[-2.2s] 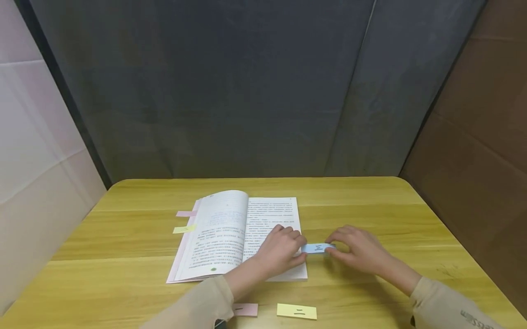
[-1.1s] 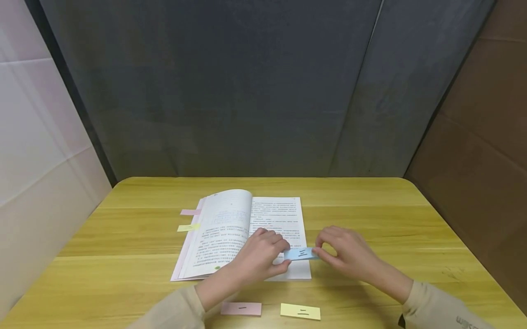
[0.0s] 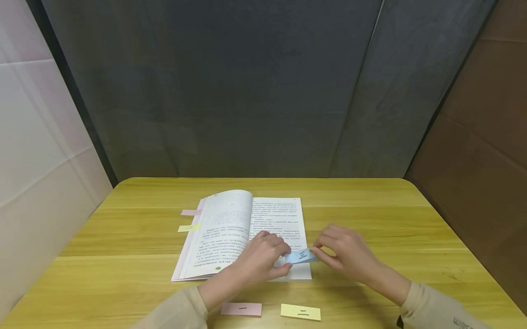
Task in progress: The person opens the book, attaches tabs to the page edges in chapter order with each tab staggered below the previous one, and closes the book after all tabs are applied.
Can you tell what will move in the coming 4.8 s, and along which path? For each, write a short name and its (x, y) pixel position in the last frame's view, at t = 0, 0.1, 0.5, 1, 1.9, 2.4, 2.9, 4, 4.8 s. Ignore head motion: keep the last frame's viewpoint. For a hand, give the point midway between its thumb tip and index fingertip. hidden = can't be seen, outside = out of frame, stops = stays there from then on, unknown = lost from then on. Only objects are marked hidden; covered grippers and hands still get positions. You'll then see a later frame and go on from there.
blue sticky tab pad: (301, 257) (300, 258) (297, 260) (296, 257) (299, 256) (299, 256) (302, 259) (313, 266) (336, 285)
single blue sticky tab: hidden hidden hidden hidden hidden hidden (299, 257) (311, 241) (323, 236)
left hand: (279, 259) (279, 260) (277, 260) (272, 258) (276, 256) (276, 256) (277, 256) (289, 265) (308, 283)
right hand: (301, 250) (301, 250) (296, 255) (294, 252) (297, 257) (294, 254) (290, 260) (313, 241) (322, 236)

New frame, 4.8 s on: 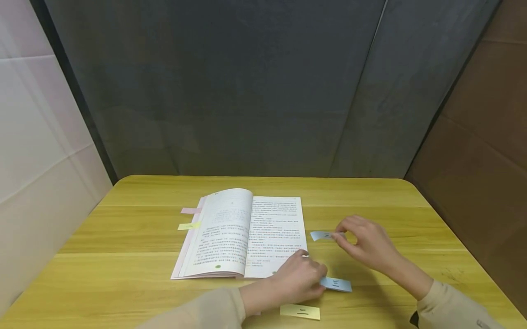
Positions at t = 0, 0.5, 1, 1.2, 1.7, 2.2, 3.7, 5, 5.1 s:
single blue sticky tab: (323, 236) (323, 236) (321, 236) (319, 235) (314, 240) (311, 252) stops
left hand: (307, 282) (311, 286) (304, 281) (295, 273) (273, 258) (275, 259) (293, 267) stops
right hand: (322, 235) (322, 236) (319, 236) (318, 235) (310, 239) (308, 249) (310, 250) (315, 252) (315, 251)

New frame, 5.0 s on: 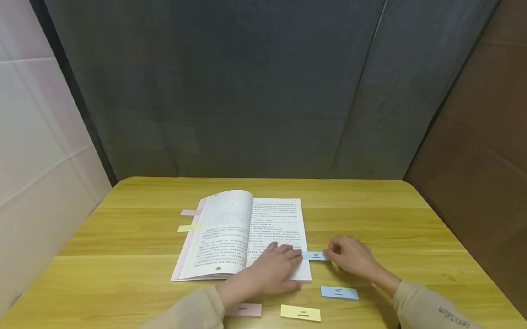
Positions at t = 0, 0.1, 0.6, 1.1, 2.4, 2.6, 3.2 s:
left hand: (291, 269) (290, 269) (269, 262) (227, 262) (184, 257) (185, 251) unknown
right hand: (316, 253) (315, 253) (309, 244) (297, 253) (291, 268) (291, 268) unknown

